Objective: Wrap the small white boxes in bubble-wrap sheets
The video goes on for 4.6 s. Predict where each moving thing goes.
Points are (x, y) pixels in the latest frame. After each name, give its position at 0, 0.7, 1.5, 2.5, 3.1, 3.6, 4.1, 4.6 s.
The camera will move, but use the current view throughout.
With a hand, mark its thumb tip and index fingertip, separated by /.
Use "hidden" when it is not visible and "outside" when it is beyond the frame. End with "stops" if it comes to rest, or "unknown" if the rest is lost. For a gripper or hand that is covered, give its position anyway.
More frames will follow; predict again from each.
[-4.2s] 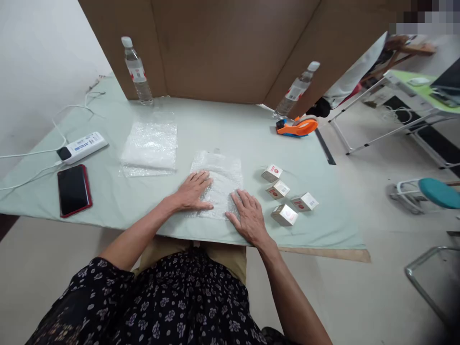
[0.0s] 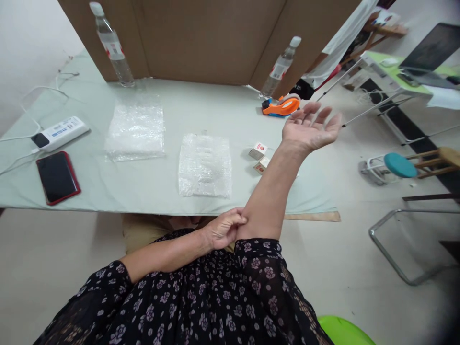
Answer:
small white box: hidden (288, 176) (211, 166) (207, 168) (209, 168) (209, 171) (203, 171) (199, 170)
bubble-wrap sheet: (206, 166) (206, 166) (206, 166) (208, 156) (208, 156) (208, 159) stops
left hand: (249, 223)/(249, 214) (206, 187)/(209, 177) (199, 197)/(201, 189) (198, 168)/(198, 171) (203, 165)/(201, 168) (202, 165)/(200, 169) (202, 166)/(199, 165) (183, 171)/(183, 163)

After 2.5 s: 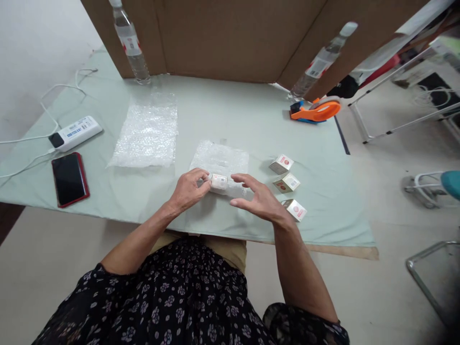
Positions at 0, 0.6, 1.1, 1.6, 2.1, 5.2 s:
small white box: (218, 183) (220, 183) (220, 186) (214, 186) (209, 183) hidden
bubble-wrap sheet: (220, 168) (220, 166) (220, 170) (219, 169) (219, 170) (228, 175)
left hand: (208, 183)/(207, 186) (214, 179)/(211, 182) (213, 180)/(210, 183) (212, 180)/(209, 178) (192, 182)/(192, 173) (219, 192)/(221, 190)
right hand: (231, 194)/(230, 180) (228, 182)/(230, 185) (228, 181)/(230, 184) (219, 194)/(213, 188) (215, 191)/(209, 179) (259, 237)/(247, 216)

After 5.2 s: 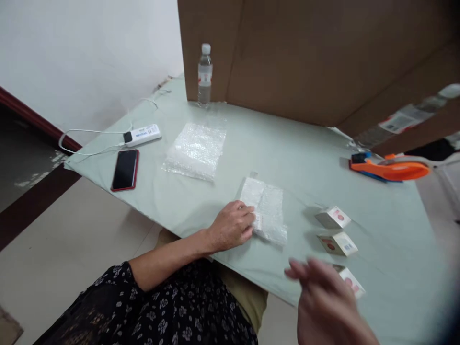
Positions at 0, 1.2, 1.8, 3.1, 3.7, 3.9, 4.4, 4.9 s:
small white box: hidden hidden (248, 215) (253, 220) (251, 221) (248, 217) (241, 223) (250, 227)
bubble-wrap sheet: (262, 210) (254, 201) (251, 203) (252, 205) (255, 209) (250, 214) (242, 221) (251, 221)
left hand: (249, 226)/(251, 223) (247, 224)/(254, 222) (246, 223)/(254, 206) (252, 218)/(257, 216) (249, 216)/(251, 210) (248, 214)/(245, 197) (236, 231)/(253, 214) (250, 221)/(249, 219)
right hand: (298, 304)/(284, 269) (258, 215)/(262, 202) (250, 224)/(249, 203) (252, 188)/(260, 191) (259, 192)/(259, 194) (258, 208)/(256, 209) (251, 227)/(245, 223) (256, 223)/(253, 215)

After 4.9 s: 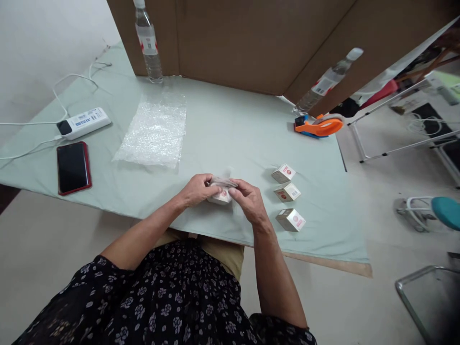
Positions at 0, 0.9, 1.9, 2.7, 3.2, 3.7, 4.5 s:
small white box: (222, 195) (215, 199) (215, 193) (213, 192) (212, 193) (211, 191) (269, 142)
bubble-wrap sheet: (222, 190) (215, 197) (215, 192) (213, 191) (212, 192) (211, 190) (269, 141)
left hand: (222, 189)/(221, 188) (219, 198)/(219, 192) (214, 188)/(219, 184) (209, 190)/(214, 180) (208, 190)/(213, 183) (206, 198)/(216, 187) (263, 147)/(269, 141)
right hand: (225, 190)/(223, 183) (217, 180)/(217, 185) (219, 180)/(217, 181) (213, 198)/(211, 190) (209, 202)/(211, 187) (213, 197)/(209, 189) (250, 212)/(245, 207)

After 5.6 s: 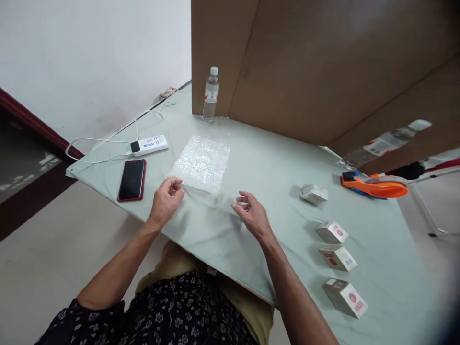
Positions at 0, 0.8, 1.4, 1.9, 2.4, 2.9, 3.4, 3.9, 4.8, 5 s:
small white box: (338, 258) (338, 258) (338, 258) (339, 260) (255, 231) (255, 226) (255, 225) (253, 224) (258, 225) (258, 227)
bubble-wrap sheet: (201, 167) (210, 178) (247, 218) (252, 224) (250, 223) (248, 222) (249, 223) (249, 224) (255, 212) (256, 213)
left hand: (182, 188)/(182, 182) (186, 182)/(198, 194) (229, 217)/(223, 195) (233, 225)/(235, 222) (228, 223)/(233, 220) (226, 223)/(233, 220) (227, 223)/(232, 218) (229, 252)/(238, 256) (250, 229)/(250, 229) (253, 225)/(251, 228)
right hand: (234, 204)/(236, 193) (237, 183)/(232, 179) (276, 263)/(267, 252) (330, 257)/(342, 259) (252, 235)/(255, 225) (251, 230)/(253, 221) (250, 228)/(252, 218) (251, 230)/(251, 216) (264, 230)/(264, 233) (262, 231)/(263, 236)

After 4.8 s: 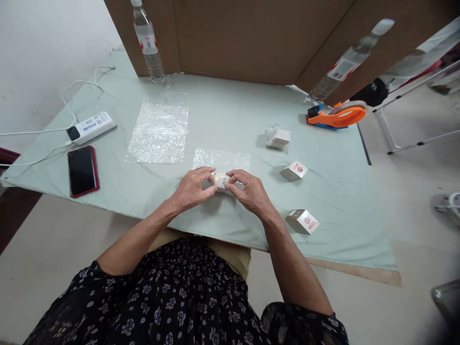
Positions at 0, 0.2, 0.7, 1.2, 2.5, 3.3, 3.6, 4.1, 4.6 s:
small white box: (221, 181) (221, 183) (218, 190) (218, 191) (209, 192) (210, 191) (214, 192) (223, 196) (225, 200)
bubble-wrap sheet: (221, 170) (222, 170) (221, 176) (221, 178) (220, 179) (226, 180) (228, 181) (231, 183) (232, 189)
left hand: (214, 187)/(213, 186) (215, 182)/(215, 185) (213, 186)/(212, 191) (214, 187)/(212, 192) (198, 185)/(186, 186) (208, 184)/(205, 183) (211, 186)/(211, 187) (214, 190)/(218, 191) (219, 199)/(223, 198)
right hand: (227, 184)/(228, 186) (226, 185)/(227, 189) (223, 192)/(224, 196) (225, 192)/(226, 191) (212, 194)/(210, 193) (213, 195)/(209, 192) (213, 202)/(214, 197) (232, 201)/(225, 199) (239, 201)/(254, 192)

